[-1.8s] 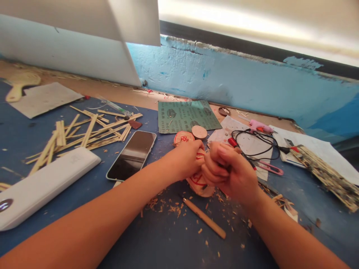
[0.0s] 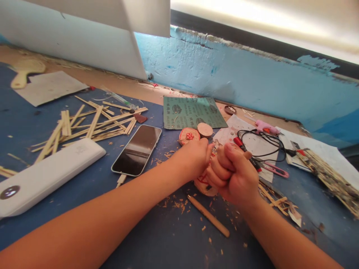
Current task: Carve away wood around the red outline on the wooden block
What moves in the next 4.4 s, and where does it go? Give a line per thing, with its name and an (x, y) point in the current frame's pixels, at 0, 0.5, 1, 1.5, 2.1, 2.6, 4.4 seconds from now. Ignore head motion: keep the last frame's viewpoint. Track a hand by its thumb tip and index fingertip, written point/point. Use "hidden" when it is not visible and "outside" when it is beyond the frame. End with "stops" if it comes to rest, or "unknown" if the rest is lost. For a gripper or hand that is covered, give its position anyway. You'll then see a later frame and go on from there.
wooden-handled carving tool: (241, 159) (251, 167) (240, 156) (251, 159) (246, 160) (242, 155) (235, 154)
right hand: (227, 141)/(234, 170) (237, 144)/(243, 180) (226, 137)/(234, 165) (238, 136)/(243, 167) (230, 137)/(236, 168) (229, 136)/(238, 164) (215, 138)/(226, 167)

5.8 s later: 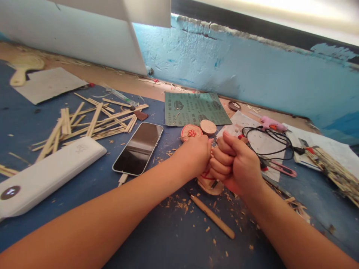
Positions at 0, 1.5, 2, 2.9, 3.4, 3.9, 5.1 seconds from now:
right hand: (222, 132)/(236, 157) (231, 132)/(237, 150) (234, 156)/(246, 186) (240, 135)/(245, 153) (254, 153)/(262, 180) (243, 144)/(250, 169) (242, 143)/(248, 169)

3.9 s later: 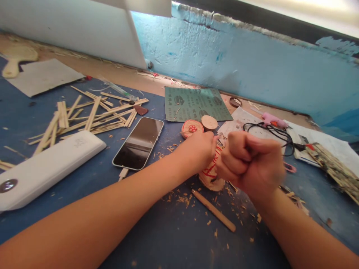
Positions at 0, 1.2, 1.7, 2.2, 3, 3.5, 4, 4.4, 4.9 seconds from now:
right hand: (249, 136)/(254, 162) (247, 135)/(253, 162) (253, 131)/(260, 156) (235, 142)/(243, 173) (242, 123)/(251, 143) (239, 148)/(249, 185) (233, 131)/(241, 157) (234, 128)/(245, 142) (242, 135)/(251, 165)

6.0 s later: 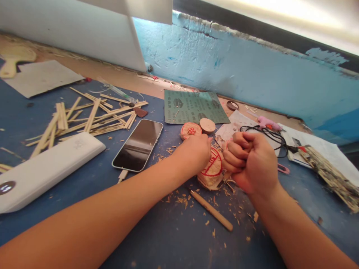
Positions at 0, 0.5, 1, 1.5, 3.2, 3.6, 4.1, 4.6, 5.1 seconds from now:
left hand: (209, 143)/(204, 147) (208, 144)/(204, 145) (213, 141)/(202, 147) (214, 144)/(202, 146) (209, 152)/(209, 145) (212, 144)/(204, 144) (213, 142)/(201, 145) (216, 145)/(204, 150) (216, 145)/(204, 151)
right hand: (241, 133)/(250, 147) (250, 136)/(253, 163) (265, 137)/(258, 169) (283, 139)/(267, 180) (233, 135)/(242, 164) (250, 139)/(255, 168) (261, 181)/(265, 210) (260, 139)/(261, 166) (255, 134)/(258, 159)

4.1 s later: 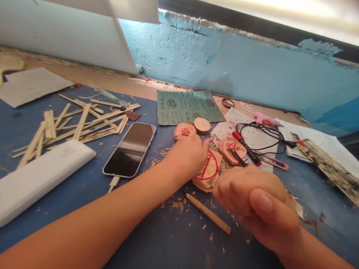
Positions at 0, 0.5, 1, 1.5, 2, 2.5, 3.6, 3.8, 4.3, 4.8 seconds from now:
left hand: (207, 142)/(196, 145) (211, 144)/(200, 150) (211, 144)/(200, 151) (211, 145)/(200, 152) (211, 145)/(200, 153) (211, 145)/(200, 152) (210, 142)/(200, 146) (211, 142)/(200, 147) stops
right hand: (251, 183)/(259, 213) (252, 136)/(256, 165) (248, 131)/(253, 157) (279, 161)/(280, 199) (273, 163)/(270, 199) (268, 167)/(267, 201) (238, 143)/(247, 176) (229, 148)/(243, 181) (240, 132)/(246, 159) (275, 152)/(279, 189)

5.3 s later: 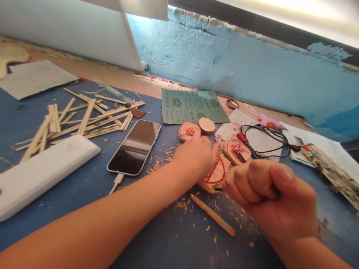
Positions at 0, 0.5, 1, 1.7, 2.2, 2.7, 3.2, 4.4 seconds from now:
right hand: (276, 169)/(276, 203) (244, 156)/(255, 185) (248, 181)/(257, 204) (247, 162)/(257, 186) (254, 161)/(259, 193) (263, 146)/(262, 188) (230, 166)/(244, 195) (246, 140)/(256, 169)

